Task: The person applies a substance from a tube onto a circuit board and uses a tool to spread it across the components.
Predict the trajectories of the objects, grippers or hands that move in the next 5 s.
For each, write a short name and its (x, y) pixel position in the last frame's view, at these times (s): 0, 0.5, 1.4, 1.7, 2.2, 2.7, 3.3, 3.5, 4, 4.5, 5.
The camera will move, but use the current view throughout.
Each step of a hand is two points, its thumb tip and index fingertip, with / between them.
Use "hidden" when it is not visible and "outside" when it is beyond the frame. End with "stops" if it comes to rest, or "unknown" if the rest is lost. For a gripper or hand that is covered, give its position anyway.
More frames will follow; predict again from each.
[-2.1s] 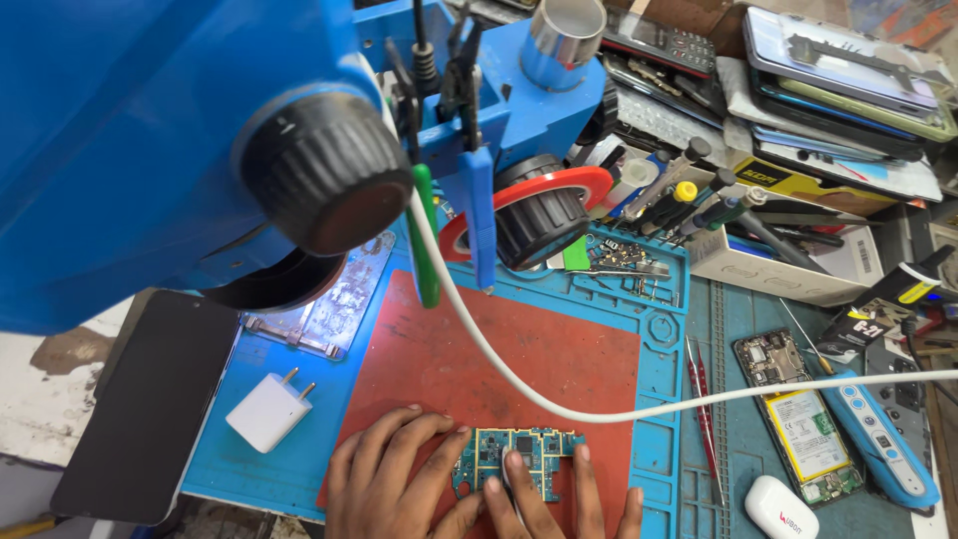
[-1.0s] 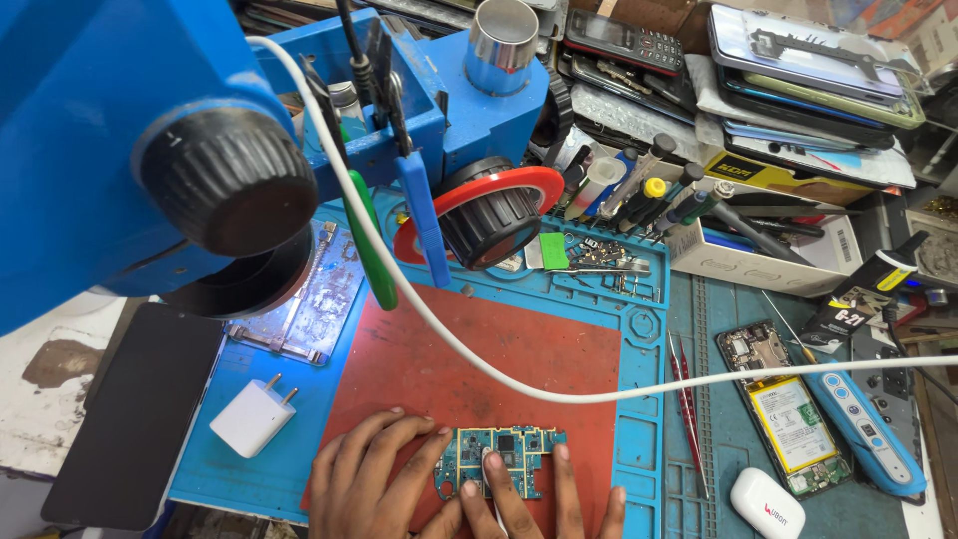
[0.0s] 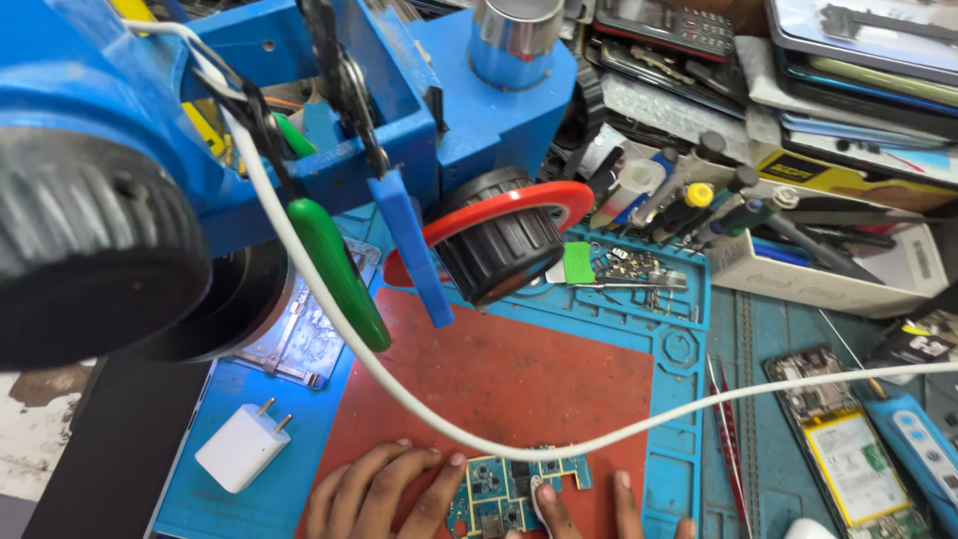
white and orange toothbrush: (528, 528) (534, 517) outside outside outside outside outside outside outside outside outside
blue phone circuit board: (516, 491) (511, 485) (505, 483) (507, 486) (510, 508) (516, 525) stops
left hand: (451, 495)/(453, 456) (476, 512)/(447, 454) (484, 529)/(450, 453) (481, 529)/(450, 461) outside/(462, 483) outside/(475, 490) outside/(469, 490) outside/(467, 490) outside/(468, 491) stops

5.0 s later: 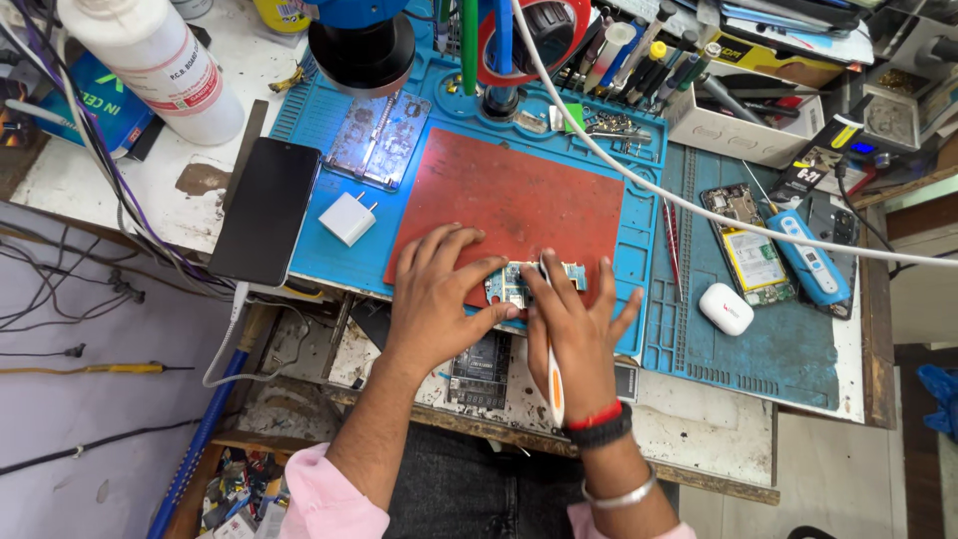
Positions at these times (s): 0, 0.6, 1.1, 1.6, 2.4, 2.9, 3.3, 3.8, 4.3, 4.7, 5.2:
white and orange toothbrush: (551, 347) (553, 360) (544, 353) (539, 364) (538, 345) (540, 364) (531, 389) (529, 378) (534, 360) (536, 355) (529, 363)
right hand: (536, 320)/(522, 277) (533, 324)/(519, 283) (523, 327)/(508, 292) (513, 330)/(504, 294) (518, 317)/(514, 270) (520, 333)/(513, 286) (508, 350)/(500, 302) (506, 349)/(498, 304) (508, 333)/(502, 289) (509, 331)/(502, 288) (505, 332)/(502, 281)

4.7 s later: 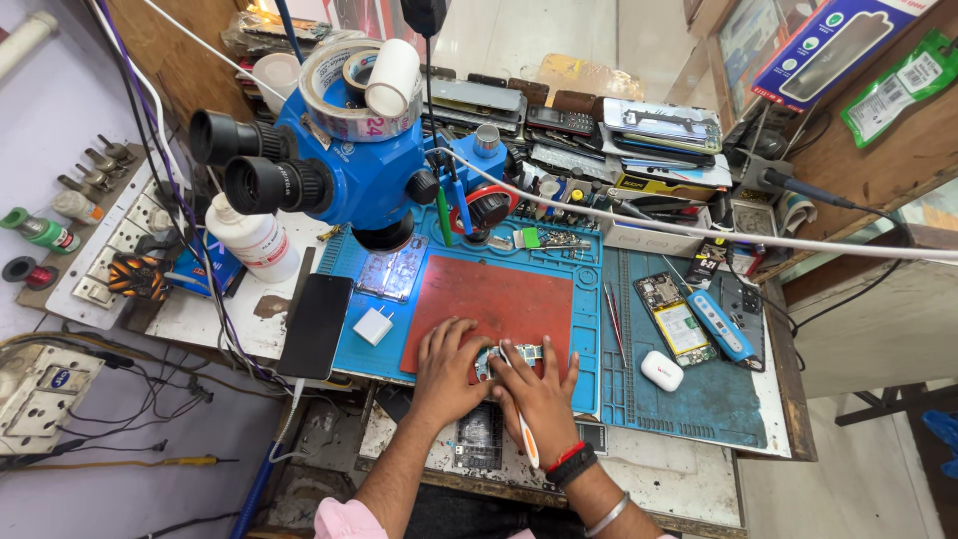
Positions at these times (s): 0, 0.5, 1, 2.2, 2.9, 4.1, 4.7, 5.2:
white and orange toothbrush: (519, 409) (515, 415) (523, 419) (515, 389) (509, 405) (521, 400) stops
right hand: (498, 392)/(490, 360) (495, 392)/(489, 355) (501, 398)/(497, 358) (498, 389)/(497, 352) (491, 407)/(494, 382) (515, 418)/(496, 379) (517, 417)/(498, 372) (512, 406)/(496, 364)

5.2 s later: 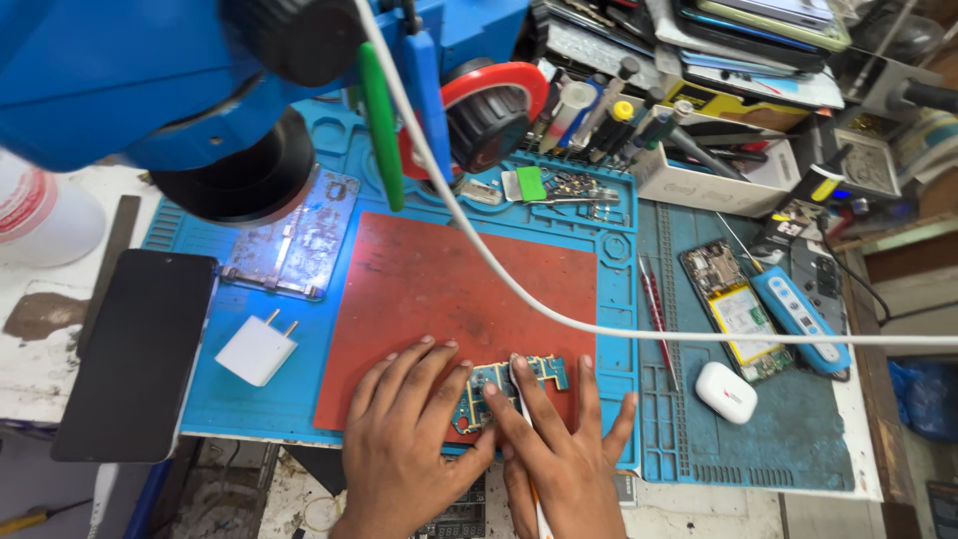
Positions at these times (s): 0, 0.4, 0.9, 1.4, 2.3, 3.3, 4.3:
white and orange toothbrush: (533, 457) (532, 445) (532, 436) (532, 431) (565, 485) outside (602, 503)
blue phone circuit board: (507, 392) (509, 392) (513, 393) (512, 397) (514, 401) (508, 412) (506, 404)
left hand: (487, 428)/(463, 365) (489, 430)/(465, 367) (493, 429)/(466, 368) (490, 434)/(466, 372) (494, 436)/(467, 375) (491, 446)/(467, 382) (495, 454)/(471, 373)
right hand: (514, 458)/(491, 396) (510, 469)/(498, 424) (509, 455)/(498, 421) (521, 458)/(492, 416) (544, 475)/(519, 409) (626, 533)/(605, 452) (568, 487)/(585, 457)

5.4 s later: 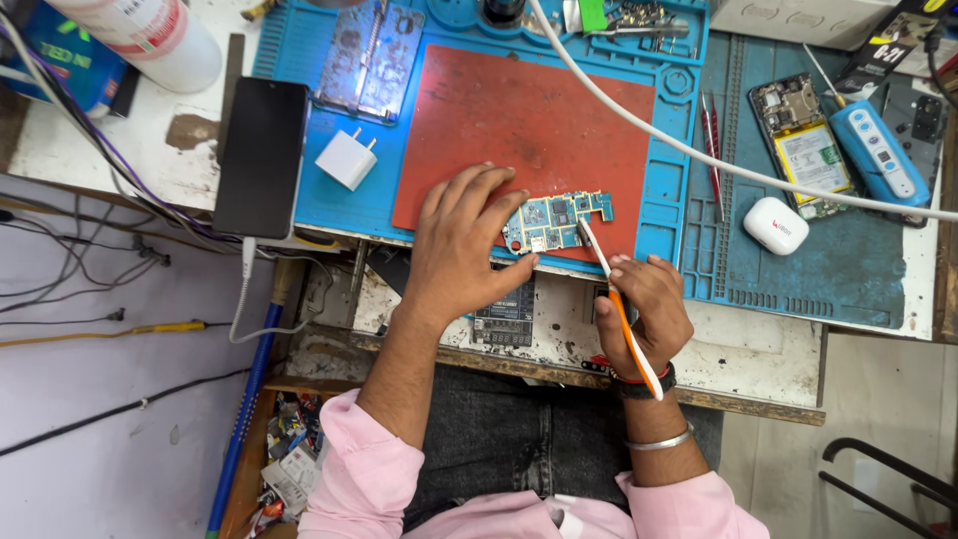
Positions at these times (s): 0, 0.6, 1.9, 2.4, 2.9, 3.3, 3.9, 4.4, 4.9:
white and orange toothbrush: (620, 310) (570, 317) (571, 329) (573, 324) (567, 306) (561, 304) (553, 280) (553, 275) (562, 289)
left hand: (531, 259)/(521, 194) (526, 252)/(515, 191) (525, 252)/(514, 192) (526, 253)/(513, 195) (526, 253)/(516, 195) (528, 251)/(506, 171) (525, 253)/(516, 164) stops
right hand: (599, 295)/(615, 272) (553, 303)/(560, 284) (556, 312)/(557, 292) (556, 308)/(559, 291) (549, 291)/(551, 270) (542, 284)/(543, 262) (536, 268)/(537, 248) (534, 264)/(534, 243) (541, 272)/(543, 253)

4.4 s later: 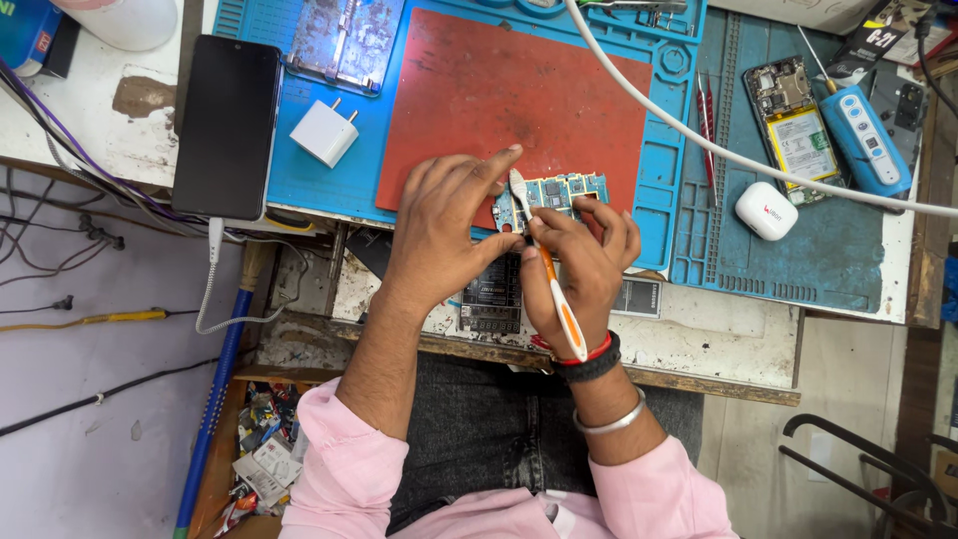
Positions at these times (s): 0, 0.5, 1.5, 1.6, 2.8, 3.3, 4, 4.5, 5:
white and orange toothbrush: (548, 266) (558, 282) (565, 283) (566, 276) (553, 299) (554, 288) (542, 264) (540, 263) (548, 270)
left hand: (521, 249)/(516, 143) (523, 247)/(514, 145) (526, 242)/(495, 220) (526, 242)/(494, 221) (526, 238)/(495, 211) (524, 239)/(518, 180) stops
right hand: (529, 254)/(529, 233) (536, 263)/(538, 243) (544, 265)/(548, 243) (545, 261)/(550, 239) (539, 270)/(540, 261) (533, 262)/(539, 251) (525, 251)/(534, 227) (520, 244)/(530, 223) (530, 247)/(537, 227)

